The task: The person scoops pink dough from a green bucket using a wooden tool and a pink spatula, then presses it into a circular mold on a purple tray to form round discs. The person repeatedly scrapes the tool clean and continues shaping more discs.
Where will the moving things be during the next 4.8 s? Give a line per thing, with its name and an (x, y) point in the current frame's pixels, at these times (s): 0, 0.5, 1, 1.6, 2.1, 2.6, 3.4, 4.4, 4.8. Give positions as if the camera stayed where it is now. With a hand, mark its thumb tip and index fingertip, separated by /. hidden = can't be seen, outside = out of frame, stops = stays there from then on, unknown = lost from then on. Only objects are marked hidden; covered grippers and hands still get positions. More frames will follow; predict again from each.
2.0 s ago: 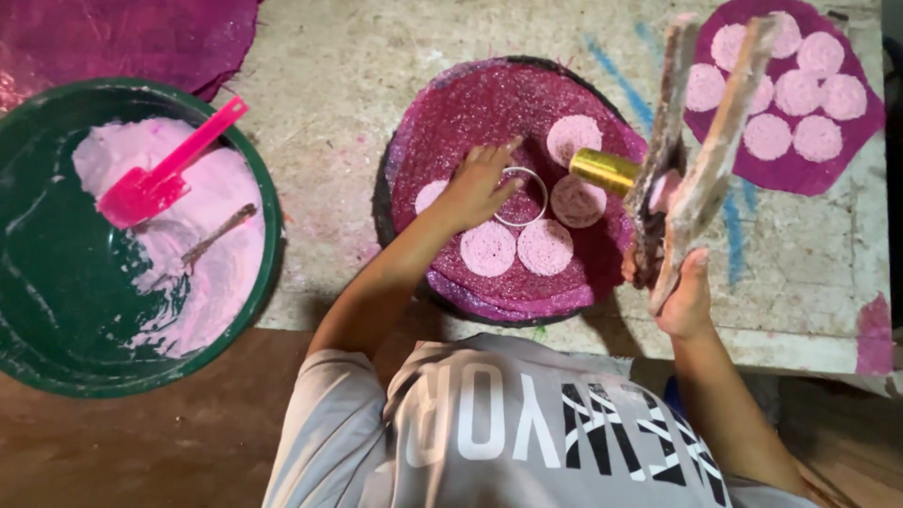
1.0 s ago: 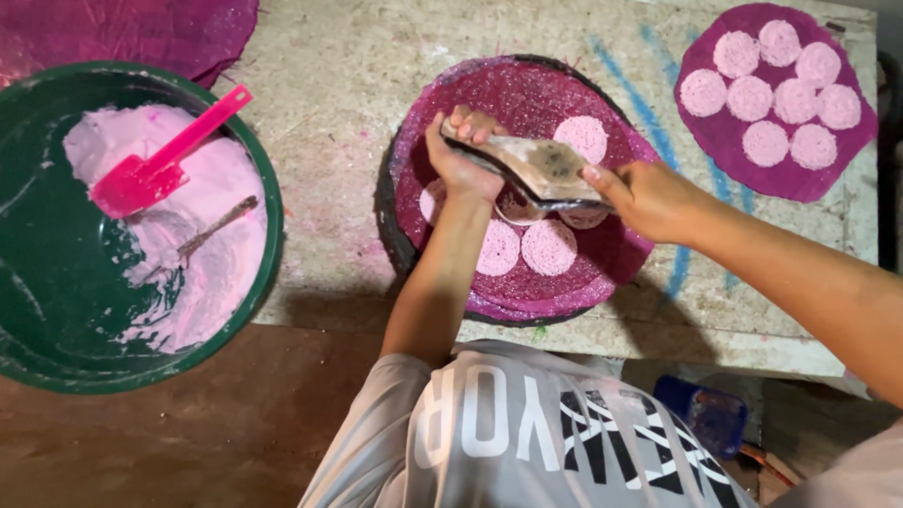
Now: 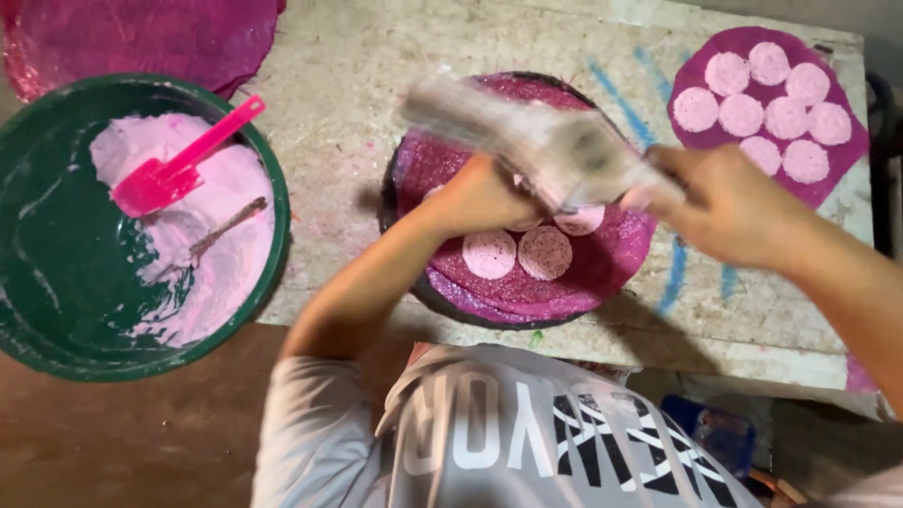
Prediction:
wooden dough press with brass barrel: (564, 162) (476, 467) (316, 364) (335, 305) (333, 311) (325, 311) (318, 306) (75, 339) (88, 325)
long flat dough-scraping stick: (227, 227) (227, 227) (227, 227) (227, 227) (227, 227) (227, 227) (227, 227) (166, 255) (232, 256)
left hand: (561, 211)/(559, 156) (443, 438)/(463, 416) (258, 389)/(295, 355) (324, 367)/(333, 349) (323, 367)/(327, 360) (318, 370)/(324, 363) (316, 362)/(317, 357) (121, 335)/(123, 319) (128, 325)/(43, 313)
right hand: (636, 206)/(652, 199) (518, 494)/(538, 412) (472, 302)/(463, 273) (406, 329)/(387, 362) (396, 339)/(381, 367) (396, 338)/(392, 359) (383, 318)/(365, 334) (198, 236)/(195, 231) (268, 225)/(276, 233)

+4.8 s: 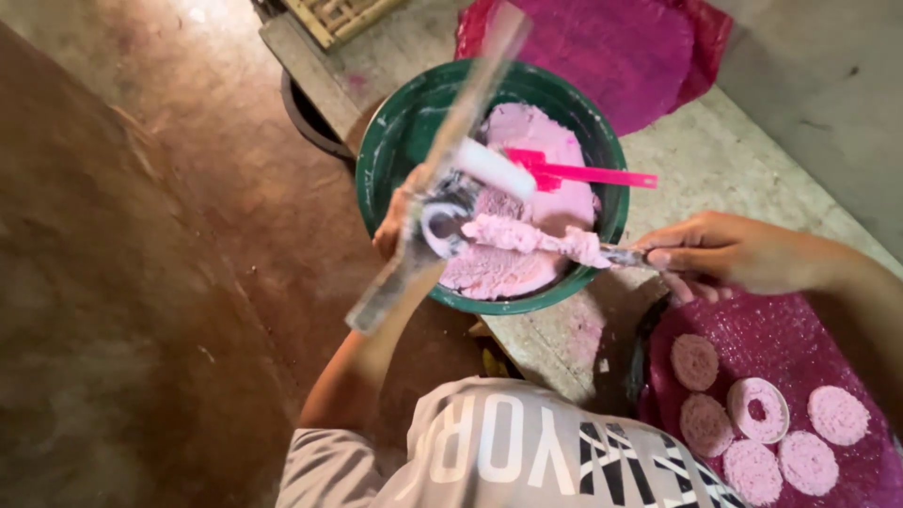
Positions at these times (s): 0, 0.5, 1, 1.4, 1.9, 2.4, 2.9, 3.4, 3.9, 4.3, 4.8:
wooden dough press with brass barrel: (444, 205) (452, 198) (412, 173) (449, 182) (472, 190) (446, 186) (422, 169) (442, 159) (462, 169) (439, 142) (496, 203)
long flat dough-scraping stick: (564, 246) (547, 240) (518, 254) (511, 225) (510, 193) (558, 201) (536, 239) (518, 241) (547, 212) (544, 211) (569, 221)
left hand: (465, 226)/(432, 175) (471, 214)/(458, 176) (441, 205)/(439, 185) (465, 218)/(458, 205) (482, 219)/(475, 194) (469, 206)/(441, 152) (451, 197)/(433, 150) (464, 183)/(432, 119) (487, 197)/(460, 135) (454, 184)/(449, 152) (489, 223)/(485, 158)
right hand: (644, 260)/(621, 262) (673, 313)/(601, 244) (598, 315)/(573, 285) (553, 276)/(543, 292) (551, 247)/(544, 277) (626, 272)/(593, 280) (596, 303)/(568, 292) (577, 280)/(555, 248) (588, 272)/(569, 240) (593, 276)/(582, 242) (622, 252)/(594, 233)

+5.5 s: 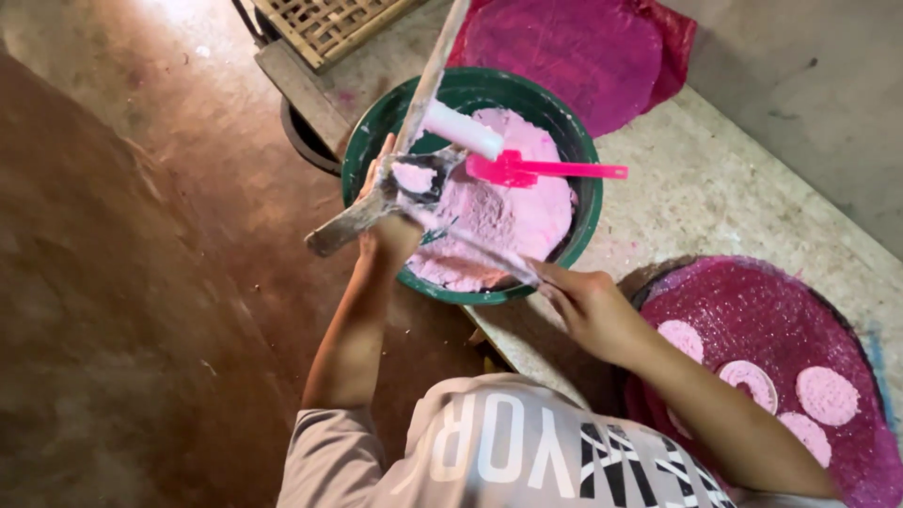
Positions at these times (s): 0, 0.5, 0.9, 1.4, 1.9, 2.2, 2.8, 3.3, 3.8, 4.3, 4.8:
wooden dough press with brass barrel: (409, 167) (447, 164) (449, 180) (455, 193) (329, 151) (602, 274) (684, 412) (845, 425) (800, 389) (811, 402) (867, 432)
long flat dough-scraping stick: (480, 247) (513, 233) (545, 218) (531, 226) (502, 225) (488, 225) stops
left hand: (434, 180)/(395, 129) (453, 184)/(422, 122) (452, 187)/(433, 131) (444, 194)/(421, 138) (381, 184)/(331, 137) (559, 321)/(555, 250) (689, 458)/(716, 398) (819, 278)/outside (779, 267)/(804, 289) (754, 285)/(780, 313) (698, 365)/(723, 348)
right hand: (543, 275)/(527, 242) (562, 265)/(544, 235) (595, 252)/(570, 237) (583, 248)/(559, 232) (563, 252)/(542, 203) (718, 246)/(690, 158) (730, 444)/(747, 403) outside (850, 449)/(793, 489) (864, 458)/(795, 470) outside/(827, 454)

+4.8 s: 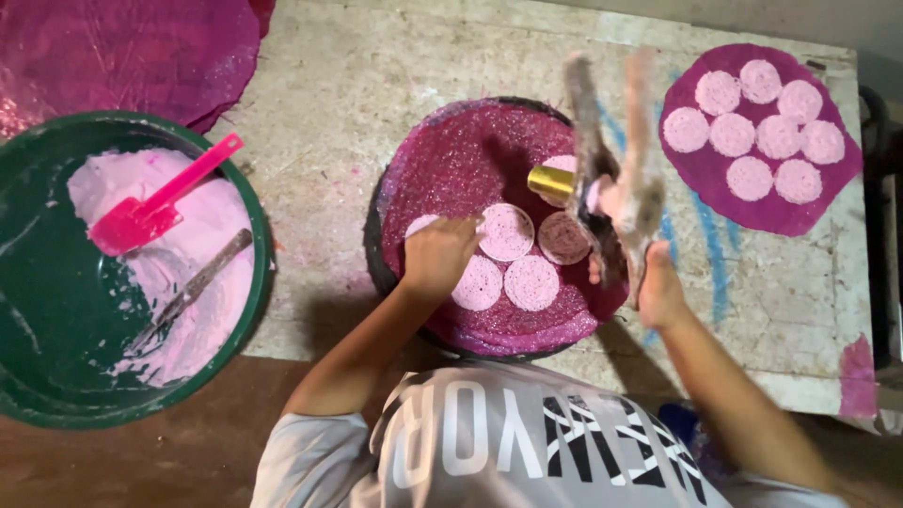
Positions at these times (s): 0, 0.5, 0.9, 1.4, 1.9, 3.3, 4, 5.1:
wooden dough press with brass barrel: (607, 195) (653, 241) (666, 239) (673, 241) (650, 242) (607, 243) (497, 263) (435, 204)
white ring mold: (504, 231) (503, 228) (503, 225) (445, 242) stops
left hand: (478, 237)/(483, 207) (483, 240)/(490, 184) (505, 260)/(485, 181) (426, 175)/(386, 128) (405, 290)/(387, 260) (420, 290)/(424, 260) (348, 187)/(412, 160) (314, 156)/(340, 164)
right hand: (666, 245)/(601, 228) (700, 306)/(627, 261) (709, 312)/(641, 261) (709, 318)/(627, 266) (686, 314)/(593, 277) (659, 305)/(573, 277) (561, 253)/(543, 296) (478, 207)/(496, 225)

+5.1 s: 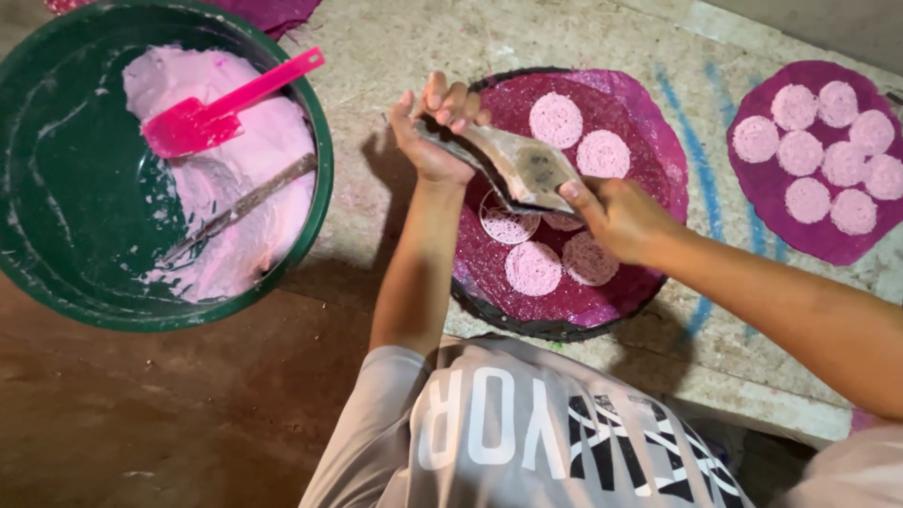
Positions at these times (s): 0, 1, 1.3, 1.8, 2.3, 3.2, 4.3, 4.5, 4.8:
wooden dough press with brass barrel: (522, 172) (545, 157) (553, 155) (630, 175) (717, 241) (664, 233) (151, 96) (221, 121) (203, 147)
white ring mold: (509, 213) (509, 213) (509, 213) (511, 220) (511, 222) (491, 202) stops
left hand: (406, 94)/(431, 109) (433, 75)/(468, 86) (483, 146)/(493, 142) (481, 248)/(499, 210) (497, 244)/(515, 188) (617, 330)/(655, 227) outside (48, 112)/(95, 95) (209, 231)/(161, 193)
right hand: (569, 184)/(573, 207) (592, 169)/(602, 198) (599, 177)/(601, 198) (678, 230)/(619, 227) (743, 296)/(675, 276) (670, 267)/(630, 325) (202, 110)/(274, 106) (256, 153)/(312, 140) (267, 201)/(302, 170)

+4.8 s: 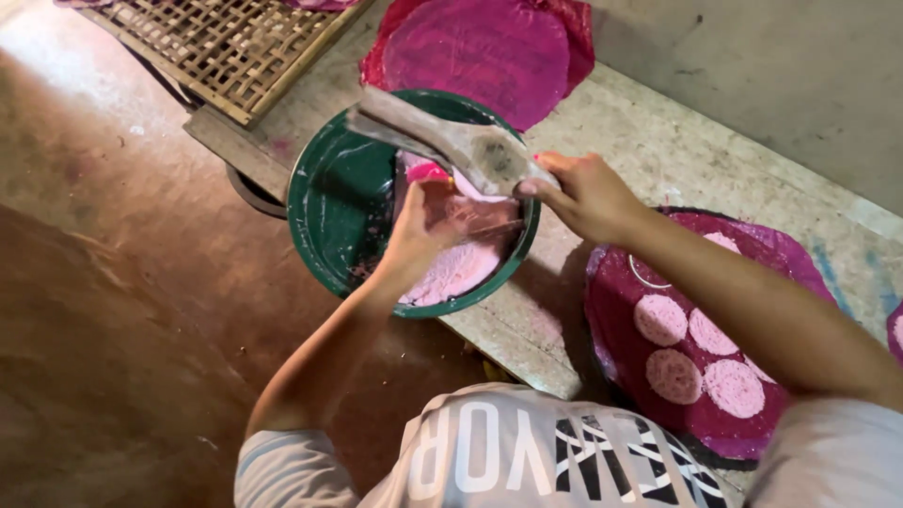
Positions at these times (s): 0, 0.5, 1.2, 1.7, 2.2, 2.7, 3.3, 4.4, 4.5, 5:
wooden dough press with brass barrel: (480, 159) (530, 423) (520, 381) (588, 349) (604, 370) (605, 367) (517, 322) (275, 254) (276, 252) (313, 233)
long flat dough-scraping stick: (483, 227) (483, 227) (483, 227) (483, 227) (483, 227) (483, 227) (483, 227) (483, 227) (483, 227) (403, 215)
left hand: (439, 216)/(420, 185) (510, 416)/(532, 389) (472, 388)/(496, 366) (562, 402)/(577, 388) (567, 419)/(582, 393) (573, 414)/(587, 401) (510, 367)/(521, 341) (310, 280)/(301, 268) (310, 277)/(303, 266) (345, 235)/(333, 221)
right hand: (522, 195)/(539, 189) (574, 455)/(574, 366) (685, 474)/(680, 432) (737, 381)/(753, 349) (776, 464)/(743, 471) (736, 441)/(757, 465) (734, 355)/(748, 353) (503, 286)/(489, 260) (511, 285)/(496, 260) (452, 224)/(438, 208)

